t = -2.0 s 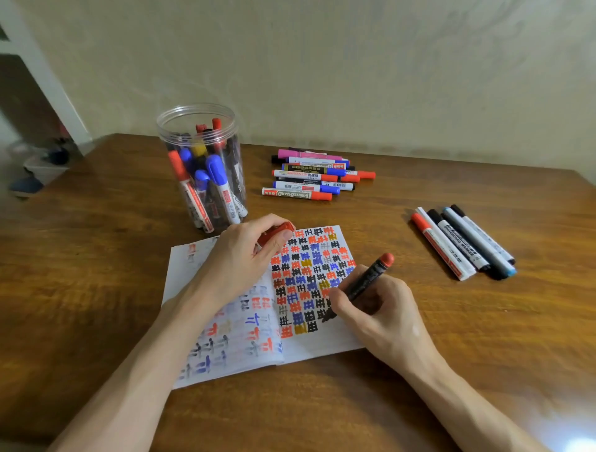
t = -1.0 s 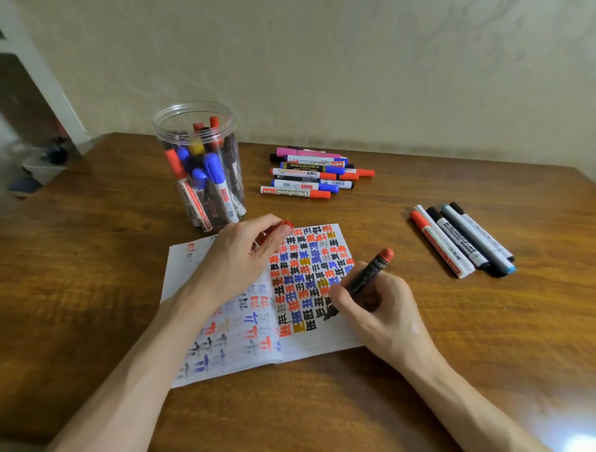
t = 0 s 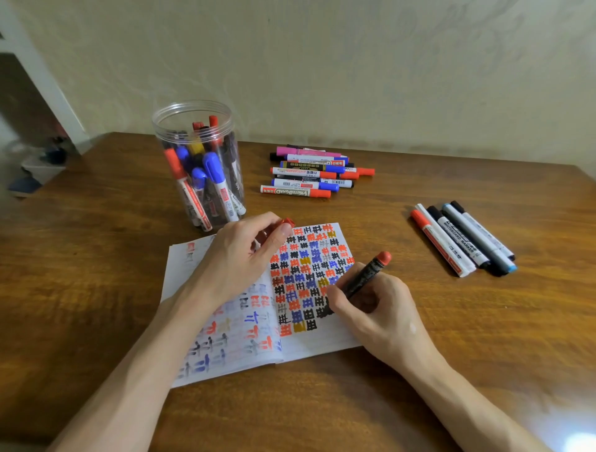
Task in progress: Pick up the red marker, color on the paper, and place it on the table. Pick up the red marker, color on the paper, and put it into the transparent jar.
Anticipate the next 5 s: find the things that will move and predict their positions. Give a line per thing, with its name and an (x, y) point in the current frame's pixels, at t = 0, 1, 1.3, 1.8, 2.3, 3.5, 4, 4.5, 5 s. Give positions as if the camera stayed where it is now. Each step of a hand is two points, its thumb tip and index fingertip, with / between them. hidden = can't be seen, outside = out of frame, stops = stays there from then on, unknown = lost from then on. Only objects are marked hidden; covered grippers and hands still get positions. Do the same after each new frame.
red marker with black barrel: (359, 281) (379, 239) (371, 191) (334, 217) (316, 220) (417, 232) (422, 229) (424, 234) (426, 238)
red marker with white barrel: (295, 191) (295, 191) (295, 191) (295, 191) (295, 191) (295, 191) (293, 207) (301, 195) (330, 227)
left hand: (289, 226)/(288, 238) (301, 252)/(302, 227) (299, 244)/(301, 225) (296, 239)/(299, 227) (288, 233)/(292, 218) (309, 201)/(309, 171) (310, 211)/(305, 195) (312, 203)/(311, 189) (318, 245)/(320, 227)
right hand: (328, 288)/(338, 303) (350, 238)/(351, 243) (343, 196)/(342, 201) (322, 217)/(320, 226) (339, 219)/(333, 215) (414, 232)/(424, 219) (406, 223)/(414, 214) (365, 219)/(366, 218) (333, 215)/(321, 240)

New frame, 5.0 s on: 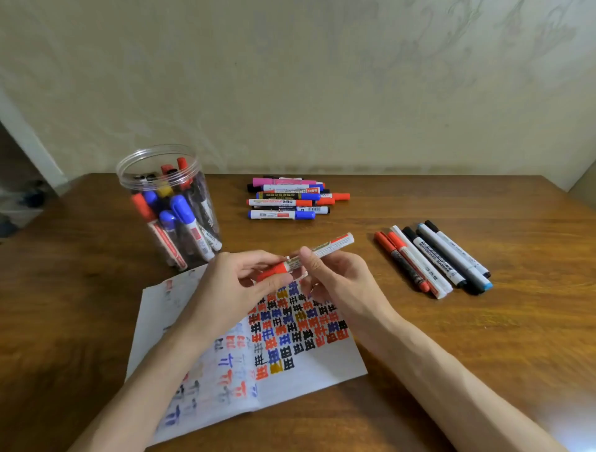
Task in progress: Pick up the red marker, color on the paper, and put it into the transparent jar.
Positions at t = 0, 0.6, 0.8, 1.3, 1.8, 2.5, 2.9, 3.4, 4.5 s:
red marker with white barrel: (305, 257) (321, 249) (358, 224) (342, 275) (340, 311) stops
left hand: (289, 280)/(291, 261) (271, 271)/(264, 301) (255, 260)/(263, 273) (252, 254)/(259, 249) (265, 265)/(272, 258) stops
right hand: (303, 249)/(294, 274) (314, 244)/(305, 259) (350, 216)/(338, 239) (310, 280)/(316, 291) (303, 328)/(308, 328) (305, 327)/(310, 329) (302, 331)/(305, 328) stops

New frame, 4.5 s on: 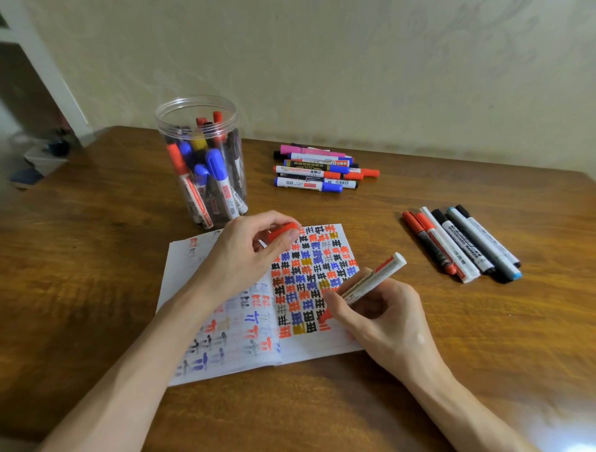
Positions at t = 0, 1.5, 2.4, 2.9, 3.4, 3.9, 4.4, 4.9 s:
red marker with white barrel: (364, 285) (387, 267) (348, 218) (331, 226) (317, 233) (207, 86) (182, 79) (197, 101)
left hand: (295, 232)/(301, 224) (295, 235)/(303, 210) (301, 238)/(303, 229) (293, 228)/(294, 223) (286, 225)/(289, 217) (184, 44)/(175, 24) (161, 39)/(141, 2) (189, 66)/(174, 49)
right hand: (328, 296)/(332, 295) (349, 270)/(354, 281) (330, 214)/(329, 221) (351, 221)/(344, 229) (334, 240)/(329, 237) (312, 235)/(312, 204) (320, 230)/(317, 207) (319, 231)/(316, 212)

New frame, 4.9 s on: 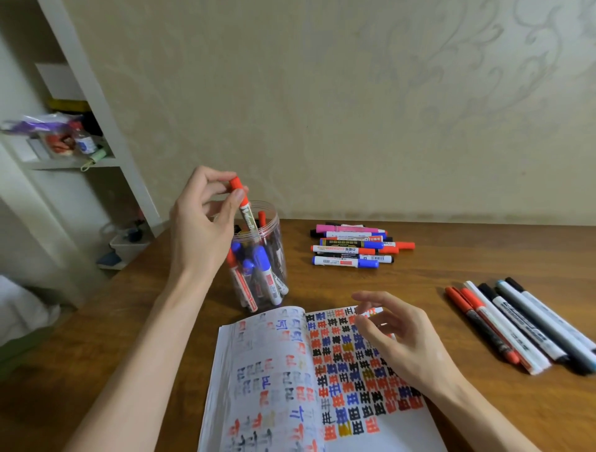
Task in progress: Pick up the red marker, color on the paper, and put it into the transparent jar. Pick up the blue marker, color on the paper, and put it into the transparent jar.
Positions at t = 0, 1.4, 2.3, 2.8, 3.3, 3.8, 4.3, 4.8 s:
red marker with white barrel: (246, 211) (278, 268) stops
blue marker with white barrel: (346, 262) (346, 262) (356, 271) (391, 299) (375, 319) (379, 320) (391, 324) (387, 313)
left hand: (241, 191)/(230, 181) (354, 277)/(351, 243) (373, 274)/(375, 260) (370, 319)/(365, 305) (358, 335)/(354, 322) (356, 330)/(364, 351) (359, 337)/(369, 351) (361, 329)/(360, 347)
right hand: (358, 318)/(353, 297) (386, 301)/(383, 286) (392, 300)/(388, 286) (402, 281)/(395, 313) (380, 304)/(374, 333) (381, 305)/(385, 346) (371, 319)/(366, 338) (375, 313)/(366, 331)

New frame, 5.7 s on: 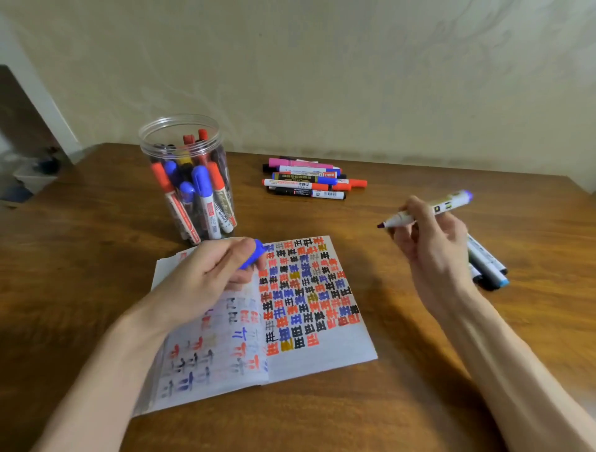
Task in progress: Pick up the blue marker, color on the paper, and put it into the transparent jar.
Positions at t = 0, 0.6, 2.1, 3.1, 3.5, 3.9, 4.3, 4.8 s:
blue marker with white barrel: (426, 211) (360, 260) (364, 298) (366, 296) (366, 296) (363, 299) (367, 295) (370, 294)
left hand: (262, 239)/(270, 271) (285, 254)/(285, 257) (290, 263)/(287, 259) stops
right hand: (400, 199)/(392, 220) (331, 267)/(333, 274) (335, 306)/(340, 321) (338, 306)/(347, 322) (334, 303)/(339, 316) (332, 307)/(336, 320) (336, 302)/(340, 315) (339, 302)/(346, 317)

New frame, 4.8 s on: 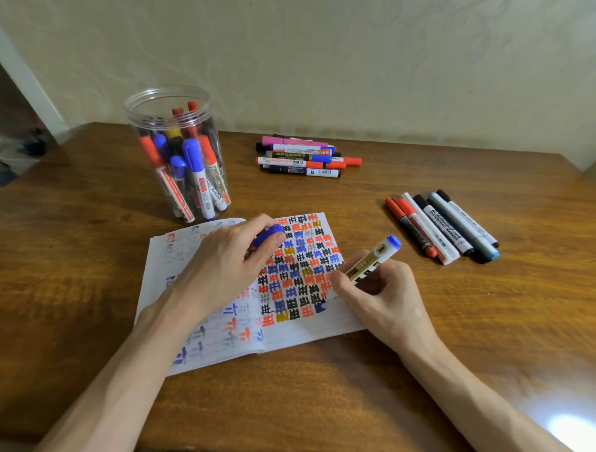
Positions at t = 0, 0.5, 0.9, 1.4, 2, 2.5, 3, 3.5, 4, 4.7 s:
blue marker with white barrel: (364, 266) (366, 263) (384, 208) (359, 201) (316, 230) (310, 236) (311, 235) (244, 147) (140, 59) (182, 107)
left hand: (283, 238)/(282, 235) (282, 235)/(287, 234) (288, 250)/(290, 225) (280, 241)/(280, 216) (280, 238)/(282, 222) (272, 236)/(284, 222) (278, 236)/(289, 220) (218, 129)/(225, 106) (120, 34)/outside (199, 112)/(165, 68)
right hand: (334, 274)/(340, 288) (340, 267)/(340, 282) (353, 209)/(353, 211) (337, 201)/(331, 207) (320, 236)/(306, 226) (313, 242)/(308, 227) (313, 242)/(307, 225) (296, 227)/(298, 187) (298, 208)/(297, 178) (307, 206)/(305, 179)

